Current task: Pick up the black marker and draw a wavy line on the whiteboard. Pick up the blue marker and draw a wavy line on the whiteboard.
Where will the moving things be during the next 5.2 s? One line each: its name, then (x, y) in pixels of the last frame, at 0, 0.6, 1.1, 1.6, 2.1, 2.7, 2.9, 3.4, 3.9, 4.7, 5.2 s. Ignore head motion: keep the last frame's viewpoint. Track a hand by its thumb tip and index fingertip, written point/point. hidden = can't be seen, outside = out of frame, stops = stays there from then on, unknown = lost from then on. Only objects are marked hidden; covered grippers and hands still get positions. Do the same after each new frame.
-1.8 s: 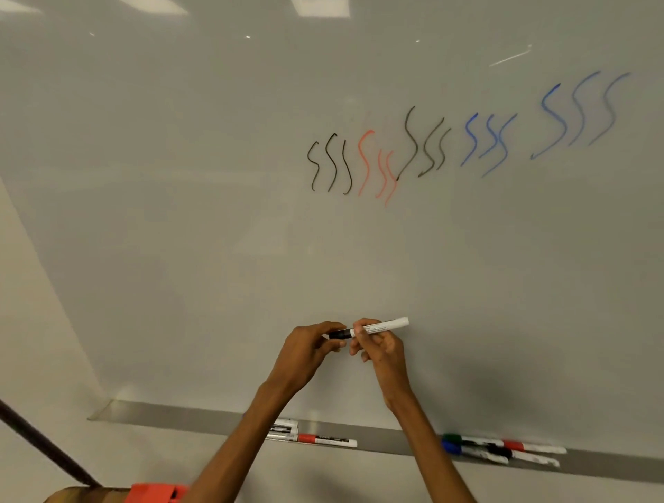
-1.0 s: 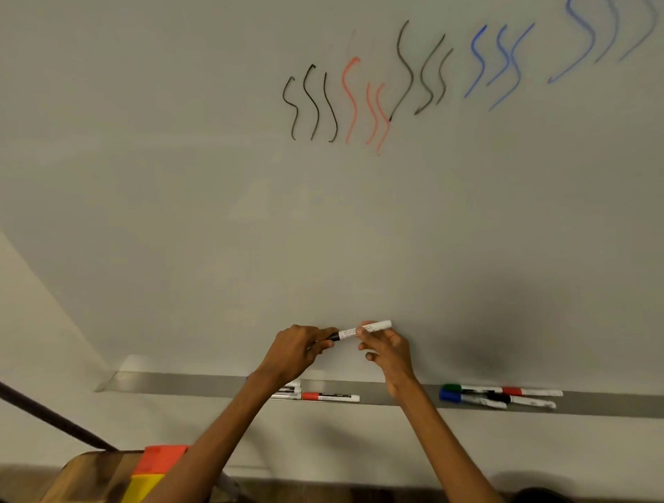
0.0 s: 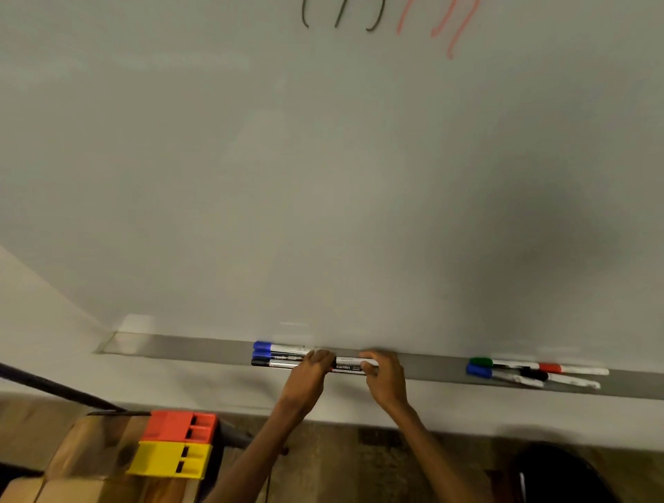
blue marker: (504, 376) (504, 376) (504, 376) (504, 376) (502, 379) (537, 365) (561, 371) (571, 305) outside outside outside
blue marker cap: (478, 370) (478, 370) (478, 370) (478, 370) (484, 375) (514, 359) (504, 349) (519, 295) (557, 107) (593, 34) (593, 45)
left hand: (328, 367)/(335, 365) (328, 384)/(336, 363) (343, 382)/(349, 367) (458, 370)/(459, 357) (482, 378)/(482, 369) (495, 367)/(505, 356) (489, 355)/(499, 344) (524, 303)/(517, 287) (566, 123)/(550, 82) (583, 57)/(582, 16) (584, 63)/(581, 22)
right hand: (362, 367)/(358, 357) (359, 364)/(354, 356) (374, 364)/(373, 354) (488, 371)/(489, 365) (492, 378)/(490, 369) (520, 363)/(521, 366) (542, 365)/(560, 381) (572, 301)/(561, 287) outside outside/(662, 143) outside

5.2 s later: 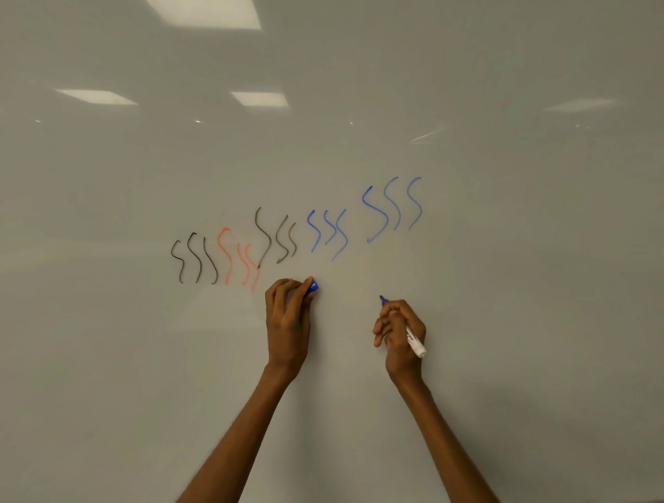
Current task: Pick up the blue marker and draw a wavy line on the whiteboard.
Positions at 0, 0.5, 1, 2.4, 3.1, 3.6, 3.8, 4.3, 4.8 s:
blue marker: (406, 331) (419, 325) (381, 376) outside outside outside outside hidden hidden
blue marker cap: (312, 287) (316, 293) (329, 372) (445, 502) outside outside outside hidden hidden
left hand: (310, 294)/(305, 279) (314, 301)/(310, 284) (327, 378)/(333, 366) (450, 499)/outside outside outside outside outside outside
right hand: (393, 315)/(381, 321) (405, 306)/(392, 310) (368, 364)/(360, 366) (476, 492)/(468, 499) outside outside outside outside outside

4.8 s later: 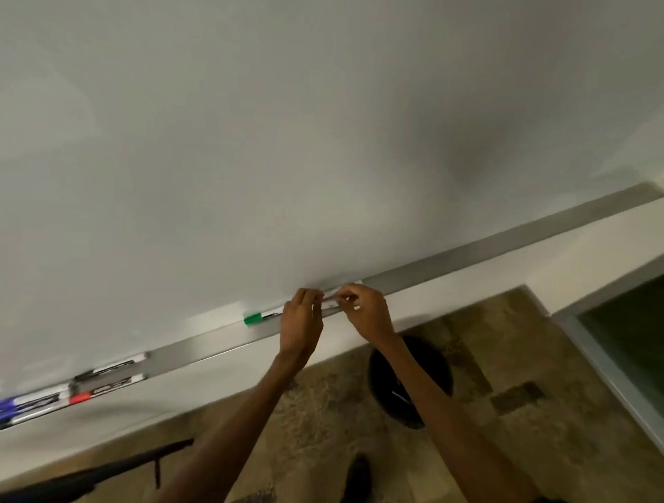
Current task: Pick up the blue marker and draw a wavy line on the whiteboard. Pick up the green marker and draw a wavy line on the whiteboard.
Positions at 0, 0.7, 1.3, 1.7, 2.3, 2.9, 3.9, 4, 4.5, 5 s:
green marker: (270, 313) (259, 323) (196, 333) (138, 359) outside outside outside outside outside outside
green marker cap: (252, 319) (217, 328) (178, 338) (85, 325) outside outside outside outside outside outside
left hand: (318, 303)/(322, 298) (236, 334)/(246, 320) (162, 349)/(181, 331) (93, 380)/(115, 362) outside outside outside outside outside outside
right hand: (337, 300)/(338, 296) (275, 331)/(268, 321) (178, 340)/(196, 333) (111, 366)/(155, 367) outside unknown

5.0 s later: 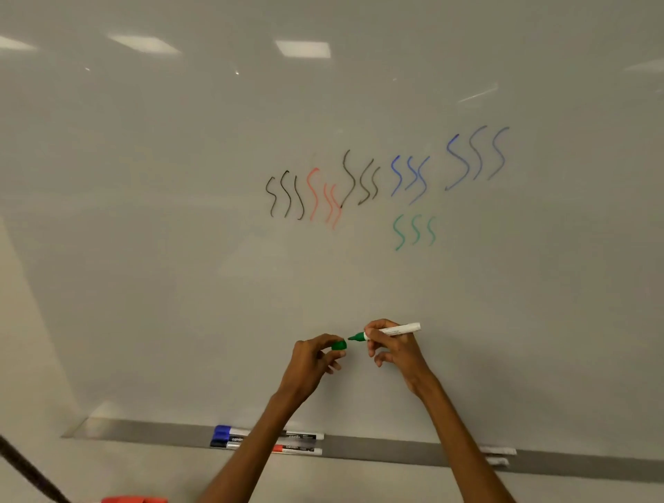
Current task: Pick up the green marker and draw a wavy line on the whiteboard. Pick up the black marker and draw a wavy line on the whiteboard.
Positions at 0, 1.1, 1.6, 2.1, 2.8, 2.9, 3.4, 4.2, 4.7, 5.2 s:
green marker: (386, 332) (335, 365) (304, 411) (306, 431) (300, 442) (301, 441) (293, 441) stops
black marker with white barrel: (496, 460) (496, 460) (496, 460) (496, 460) (496, 460) (496, 460) (496, 460) (480, 464) (476, 446) (484, 384)
green marker cap: (338, 345) (310, 375) (281, 410) (285, 427) (282, 440) (284, 439) (277, 439) stops
black marker cap: (460, 462) (460, 462) (460, 462) (460, 462) (460, 462) (460, 462) (460, 462) (464, 462) (461, 440) (444, 382)
left hand: (342, 352)/(344, 344) (311, 375)/(311, 374) (281, 410)/(283, 404) (280, 429)/(283, 423) (271, 465)/(278, 447) (271, 459)/(280, 443) (379, 428)/(373, 433) (465, 461)/(464, 459) (452, 441)/(462, 436) (447, 385)/(445, 378)
right hand: (367, 332)/(364, 334) (319, 362)/(318, 369) (319, 415)/(319, 408) (323, 438)/(320, 430) (327, 453)/(316, 436) (333, 456)/(322, 434) (415, 432)/(410, 425) (469, 466)/(465, 455) (468, 438)/(472, 444) (486, 376)/(480, 380)

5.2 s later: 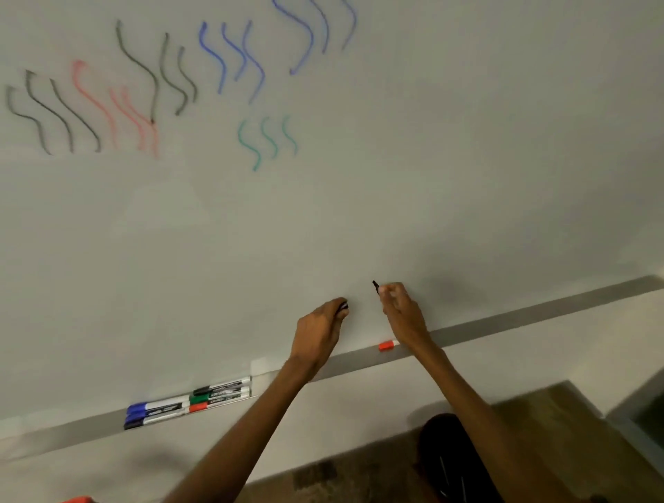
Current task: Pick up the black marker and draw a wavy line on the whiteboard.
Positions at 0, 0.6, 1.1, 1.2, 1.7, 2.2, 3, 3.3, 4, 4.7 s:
black marker with white barrel: (383, 295) (364, 135) (396, 130) (400, 146) (422, 119) (434, 114) (423, 200) (423, 212) (432, 254) (477, 354)
black marker cap: (343, 305) (322, 127) (337, 118) (337, 117) (340, 116) (340, 116) (359, 209) (367, 229) (394, 266) (446, 354)
left hand: (345, 308)/(345, 300) (325, 135)/(319, 112) (327, 131)/(327, 99) (328, 131)/(327, 98) (333, 122)/(328, 95) (333, 123)/(329, 97) (367, 215)/(367, 200) (374, 233)/(377, 218) (401, 267)/(406, 263) (453, 358)/(453, 354)
right hand: (382, 288)/(380, 292) (348, 142)/(362, 116) (381, 112)/(370, 127) (385, 127)/(374, 143) (406, 107)/(392, 119) (420, 100)/(406, 110) (412, 191)/(395, 203) (409, 205)/(395, 218) (418, 249)/(408, 258) (477, 367)/(475, 360)

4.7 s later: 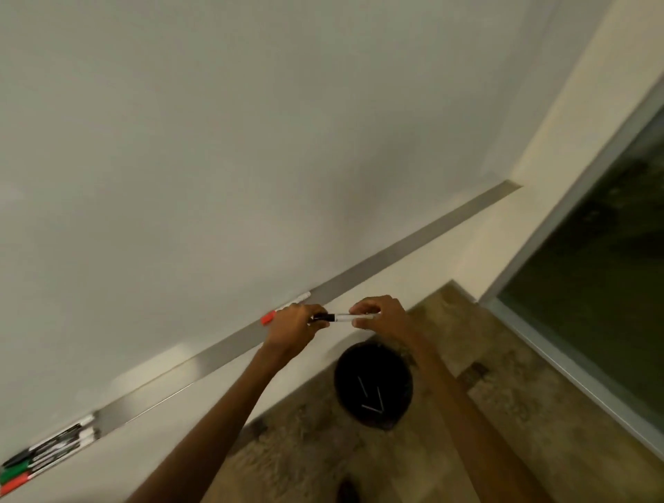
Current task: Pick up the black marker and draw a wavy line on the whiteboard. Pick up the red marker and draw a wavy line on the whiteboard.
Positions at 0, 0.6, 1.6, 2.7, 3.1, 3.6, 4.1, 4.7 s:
black marker with white barrel: (345, 317) (392, 328) (382, 363) hidden hidden hidden hidden hidden
red marker: (285, 307) (285, 307) (285, 307) (257, 307) (201, 330) (48, 337) outside outside
black marker cap: (322, 317) (373, 332) hidden hidden hidden hidden hidden hidden
red marker cap: (268, 318) (268, 318) (268, 318) (244, 310) (183, 333) outside outside outside
left hand: (328, 320)/(329, 314) (372, 329)/(376, 328) (315, 296)/(314, 293) (237, 313)/(241, 306) (161, 345)/(178, 328) outside outside outside
right hand: (353, 322)/(352, 314) (394, 337)/(390, 334) (336, 291)/(334, 289) (245, 311)/(244, 303) (176, 337)/(187, 331) outside/(49, 345) outside outside

